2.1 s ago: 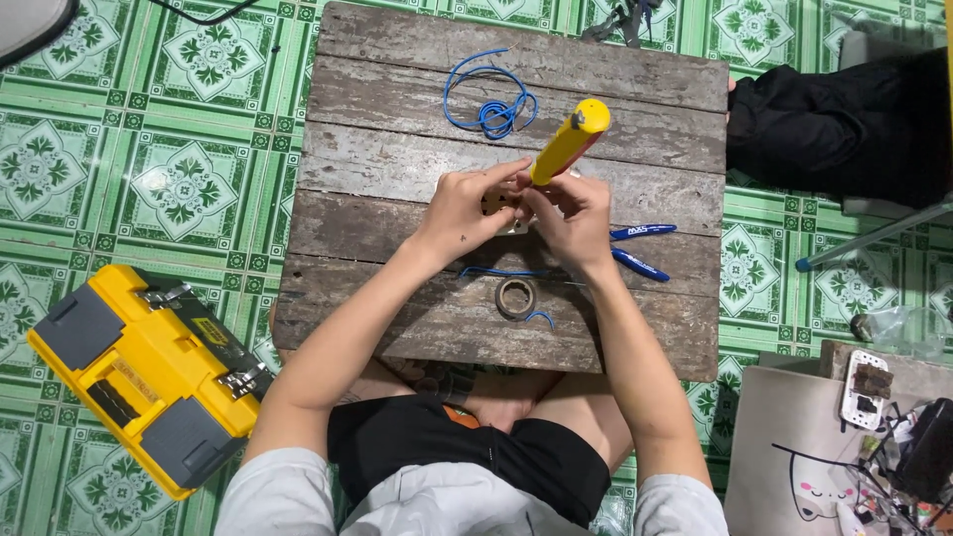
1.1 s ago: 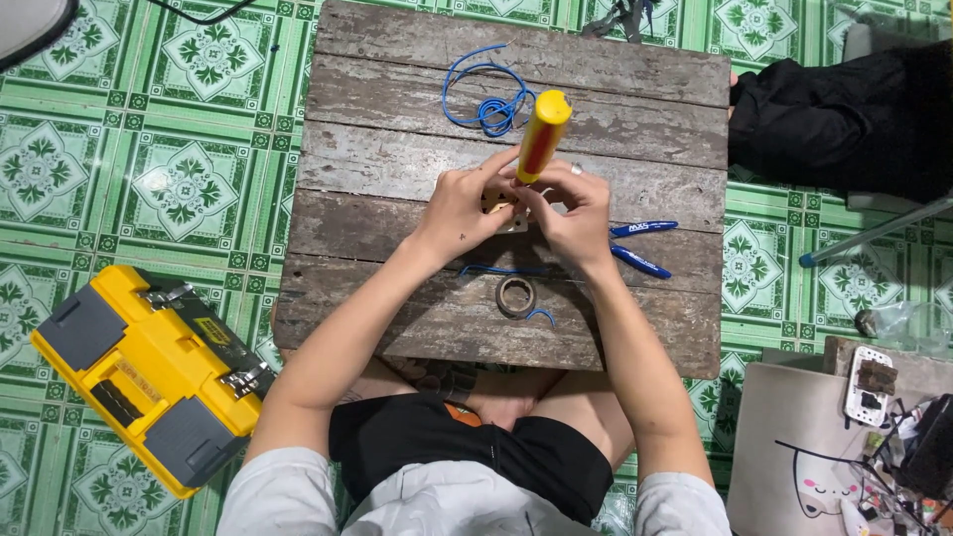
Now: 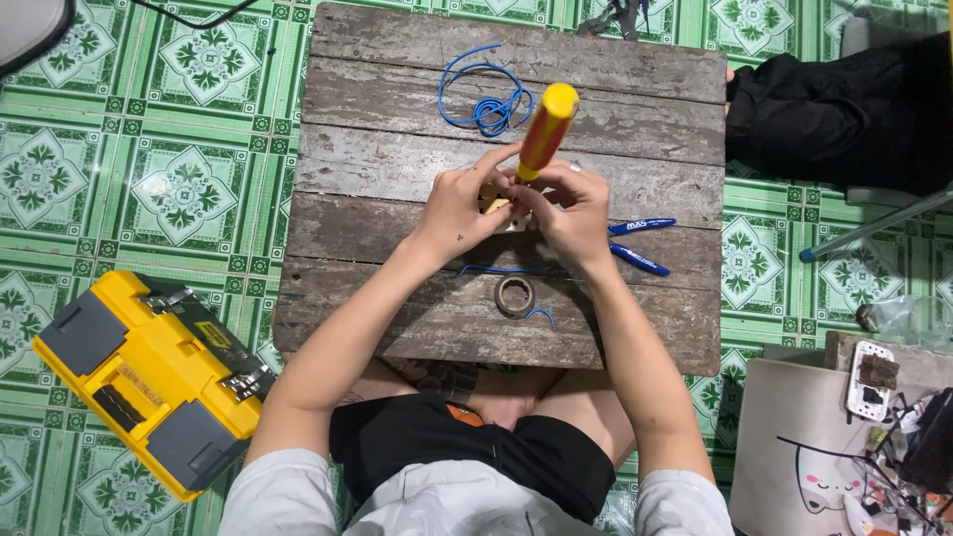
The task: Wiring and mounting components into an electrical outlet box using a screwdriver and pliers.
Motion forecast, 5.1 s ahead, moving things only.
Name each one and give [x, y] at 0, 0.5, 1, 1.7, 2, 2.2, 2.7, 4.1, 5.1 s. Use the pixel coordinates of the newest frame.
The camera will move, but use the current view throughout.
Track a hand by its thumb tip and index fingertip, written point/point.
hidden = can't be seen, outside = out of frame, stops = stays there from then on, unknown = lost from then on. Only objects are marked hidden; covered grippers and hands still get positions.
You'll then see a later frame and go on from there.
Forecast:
yellow and red screwdriver: [536, 152] [538, 165] [528, 155] [547, 163] [546, 159] [543, 158] [537, 169] [547, 157] [539, 175]

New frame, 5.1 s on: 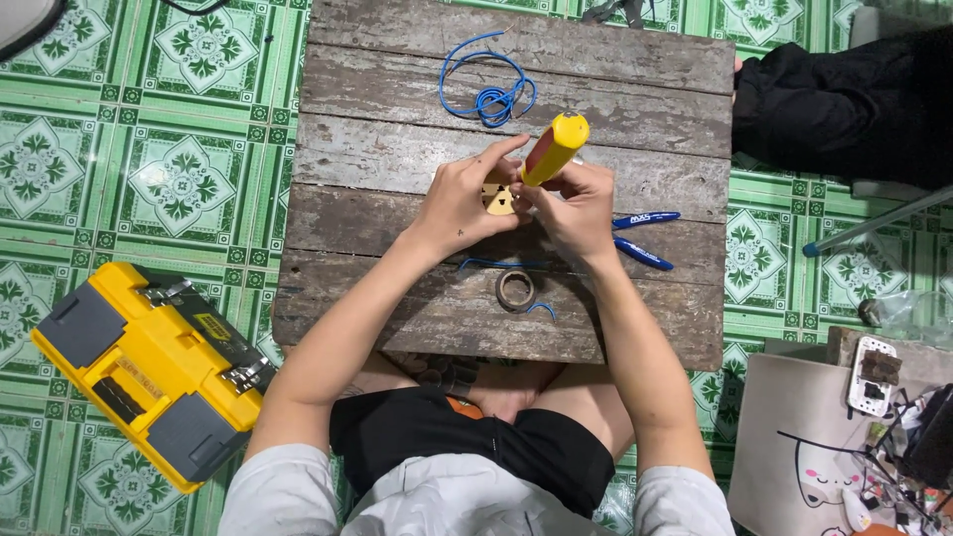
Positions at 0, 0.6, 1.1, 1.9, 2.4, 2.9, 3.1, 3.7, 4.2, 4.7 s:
yellow and red screwdriver: [542, 164] [579, 155] [563, 230] [598, 187] stops
white and yellow outlet box: [502, 197] [500, 222] [499, 300] stops
low weathered wooden table: [506, 174] [506, 174] [506, 174] [523, 155] [527, 117] [530, 102] [545, 85] [569, 74] [558, 92] [549, 113]
left hand: [517, 215]/[528, 141] [524, 217]/[531, 155] [421, 279]/[401, 246] [421, 318]/[372, 263] [420, 281]/[356, 206] [431, 266]/[363, 188] [444, 256]/[377, 174] [394, 199]/[404, 154] [399, 208]/[407, 165] [385, 234]/[397, 192]
right hand: [512, 180]/[519, 184] [565, 182]/[570, 179] [562, 251]/[564, 241] [688, 281]/[714, 271] [679, 249]/[728, 240] [656, 285]/[732, 226] [676, 264]/[755, 206] [721, 254]/[775, 201] [717, 262]/[766, 195] [707, 286]/[752, 224]

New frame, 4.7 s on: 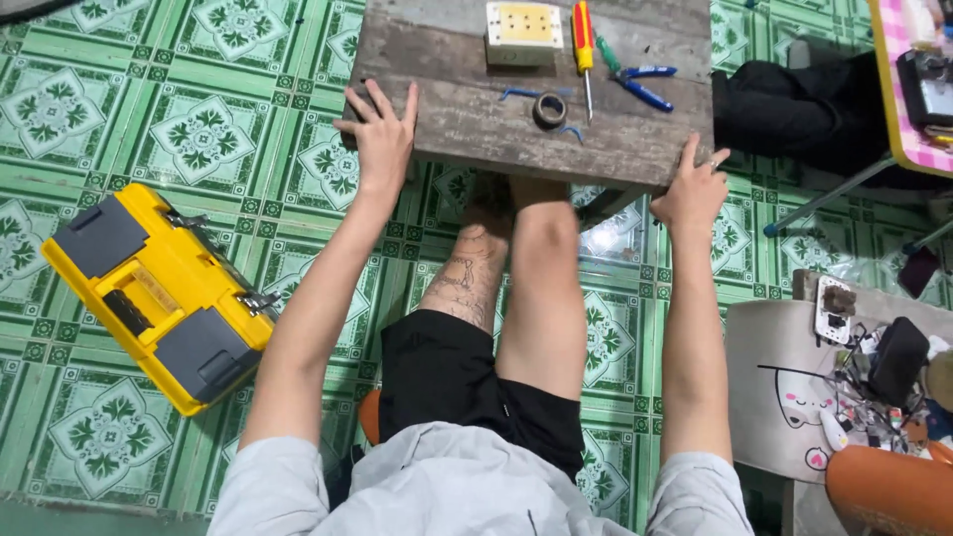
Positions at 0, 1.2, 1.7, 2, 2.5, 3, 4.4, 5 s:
yellow and red screwdriver: [585, 57] [585, 57] [585, 57] [585, 57] [585, 57] [585, 57] [619, 144] [635, 105]
white and yellow outlet box: [524, 30] [524, 30] [524, 30] [524, 30] [524, 30] [524, 30] [565, 61] [567, 19]
low weathered wooden table: [539, 45] [528, 85] [519, 97] [506, 148] [504, 180] [503, 224] stops
left hand: [397, 123]/[414, 81] [370, 150]/[390, 120] [387, 157]/[371, 148] outside outside outside [547, 161]/[557, 102] [551, 130]/[560, 76]
right hand: [669, 201]/[700, 133] [682, 222]/[699, 195] [673, 234]/[697, 236] [672, 73]/[696, 37] [652, 56]/[668, 37] [684, 11]/outside [630, 134]/[664, 109] [659, 101]/[688, 95]

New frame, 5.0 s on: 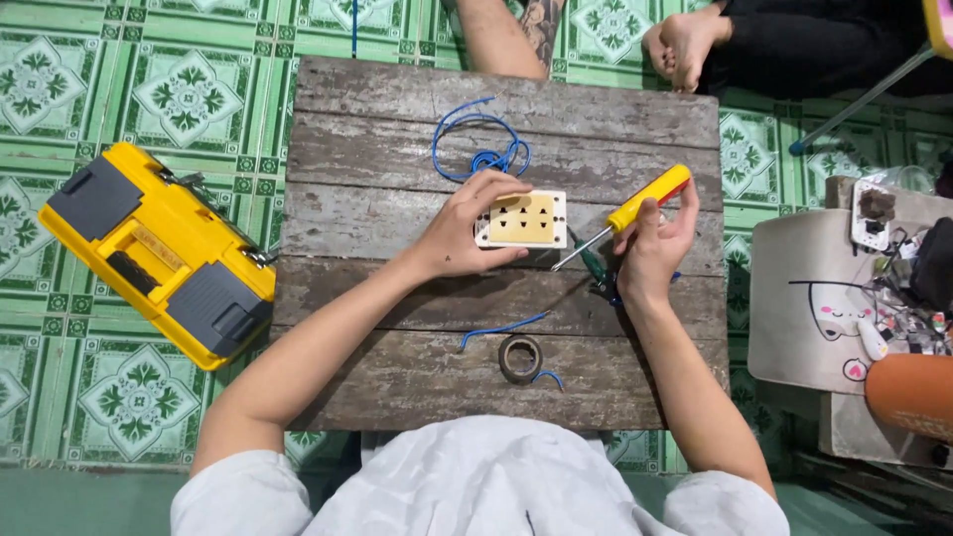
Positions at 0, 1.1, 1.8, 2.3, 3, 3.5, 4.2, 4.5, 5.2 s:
yellow and red screwdriver: [625, 214] [624, 224] [614, 232] [624, 241] [604, 212] [609, 192] [612, 218] [625, 292] [614, 324]
white and yellow outlet box: [521, 220] [520, 205] [523, 237] [524, 271] [522, 228] [521, 204] [539, 251] [539, 251] [511, 316]
left hand: [526, 251]/[531, 191] [523, 225]/[536, 177] [527, 260]/[536, 214] [528, 298]/[537, 252] [524, 252]/[534, 207] [524, 226]/[535, 183] [581, 289]/[611, 213] [673, 351]/[724, 361] [637, 352]/[677, 367]
right hand: [656, 196]/[691, 174] [611, 201]/[732, 217] [584, 243]/[616, 213] [574, 263]/[583, 253] [562, 219]/[569, 188] [561, 193]/[571, 180] [575, 241]/[580, 238] [572, 313]/[576, 310] [517, 336]/[533, 292]

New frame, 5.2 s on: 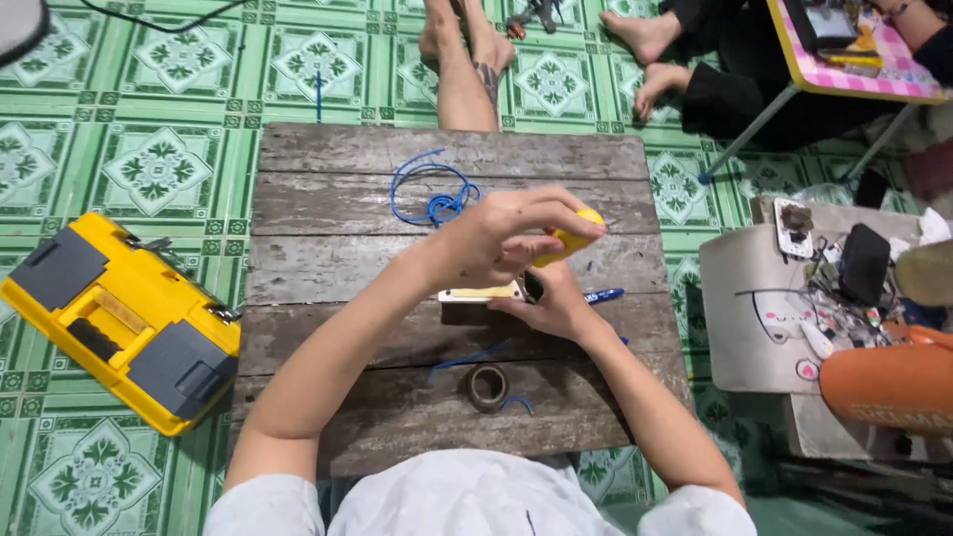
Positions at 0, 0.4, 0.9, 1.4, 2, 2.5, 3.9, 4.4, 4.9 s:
yellow and red screwdriver: [557, 247] [554, 239] [570, 239] hidden hidden [585, 248] [580, 243] [565, 179] [559, 111]
left hand: [566, 238]/[594, 236] [583, 241]/[601, 216] [572, 248]/[634, 228] [589, 245]/[624, 225] [590, 241]/[632, 217] [560, 246]/[652, 214] [596, 285]/[641, 226] [584, 194]/[613, 144] [566, 101]/[589, 54]
right hand: [490, 303]/[497, 260] [499, 304]/[507, 256] [532, 268]/[525, 260] [537, 261]/[539, 253] [545, 257]/[547, 257] [544, 265]/[547, 252] [544, 261]/[545, 248] [540, 224]/[548, 210] [537, 156]/[538, 153]

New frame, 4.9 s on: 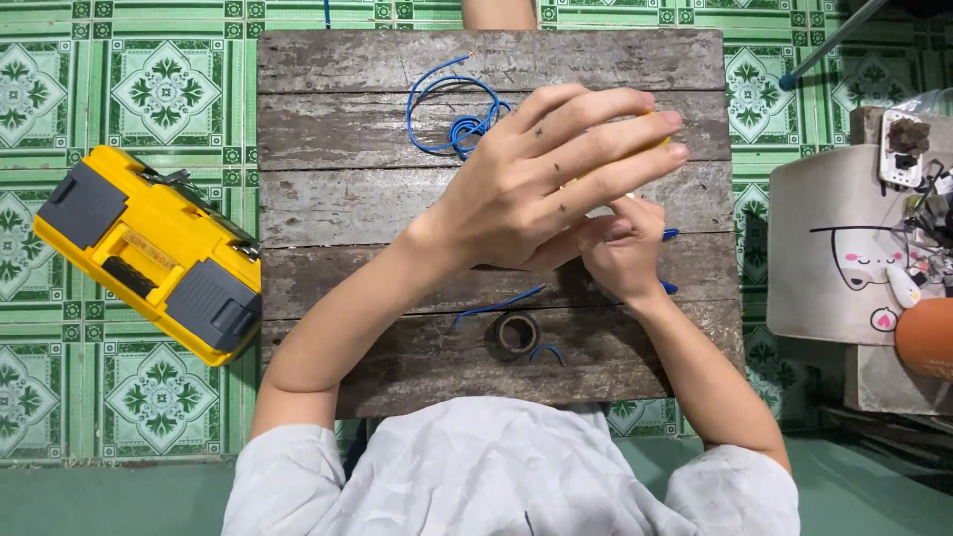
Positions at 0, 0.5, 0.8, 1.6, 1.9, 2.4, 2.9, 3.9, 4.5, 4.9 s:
yellow and red screwdriver: [618, 182] [634, 283] [638, 380] [649, 419] [648, 413] [655, 409] [655, 409] [655, 409] [656, 395] [630, 257]
left hand: [634, 222]/[680, 152] [661, 387]/[717, 344] [667, 503]/[726, 463] outside/[737, 530] outside/[738, 522] outside outside [687, 523]/outside outside/[751, 514] [659, 355]/[691, 355]
right hand: [579, 210]/[580, 198] [592, 303]/[585, 284] [580, 355]/[586, 335] [585, 384]/[593, 359] [588, 376]/[591, 351] [588, 374]/[596, 356] [595, 369]/[602, 351] [596, 379]/[605, 358] [608, 367]/[608, 366] [575, 298]/[577, 278]

